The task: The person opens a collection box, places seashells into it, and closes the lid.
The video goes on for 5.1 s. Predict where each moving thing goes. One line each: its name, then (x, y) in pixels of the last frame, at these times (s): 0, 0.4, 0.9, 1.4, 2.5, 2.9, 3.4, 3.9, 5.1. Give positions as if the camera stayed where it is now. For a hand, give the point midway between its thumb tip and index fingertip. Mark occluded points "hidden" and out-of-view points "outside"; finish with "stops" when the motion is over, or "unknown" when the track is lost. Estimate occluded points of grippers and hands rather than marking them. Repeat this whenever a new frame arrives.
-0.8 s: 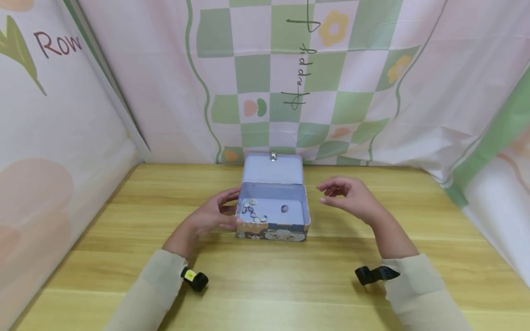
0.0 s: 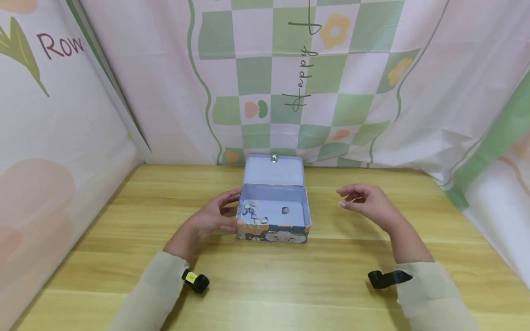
small white seashell: (341, 204) (341, 204) (341, 204) (342, 205) (342, 204) (338, 202) (332, 197) (321, 193) (284, 183)
right hand: (350, 198) (353, 200) (354, 204) (351, 204) (352, 204) (349, 203) (342, 197) (332, 193) (294, 184)

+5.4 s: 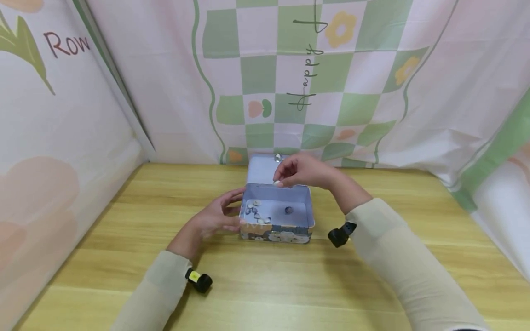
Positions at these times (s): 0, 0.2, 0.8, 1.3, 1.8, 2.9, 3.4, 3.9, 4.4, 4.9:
small white seashell: (277, 183) (272, 187) (263, 189) (268, 213) stops
left hand: (257, 205) (257, 205) (257, 205) (257, 205) (257, 204) (257, 206) (255, 205) (247, 194) (250, 185) (255, 177)
right hand: (288, 185) (283, 187) (274, 189) (272, 188) (275, 180) (303, 188) (314, 187) (324, 184) stops

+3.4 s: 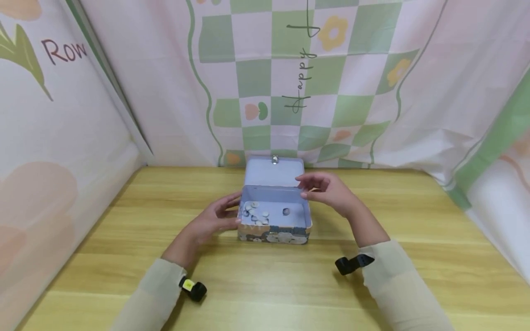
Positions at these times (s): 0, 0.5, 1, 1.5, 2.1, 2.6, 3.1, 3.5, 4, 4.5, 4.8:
left hand: (252, 207) (244, 196) (247, 187) (253, 179) (257, 175) (255, 171) (254, 168) (253, 166) (253, 163) (250, 163) (249, 165)
right hand: (310, 188) (320, 184) (322, 182) (319, 181) (315, 177) (316, 174) (317, 171) (317, 169) (318, 164) (319, 167) (320, 170)

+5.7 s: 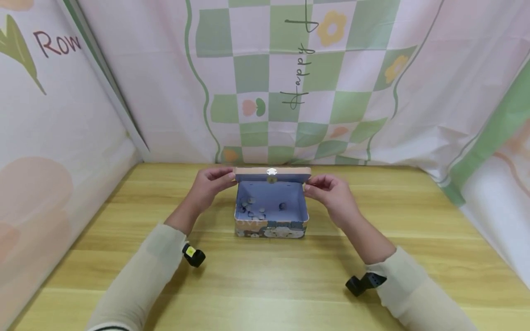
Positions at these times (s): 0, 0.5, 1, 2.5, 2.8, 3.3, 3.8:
left hand: (246, 174) (246, 177) (247, 183) (260, 209) stops
right hand: (316, 187) (291, 194) (281, 200) (290, 235) (290, 231) (294, 228) unknown

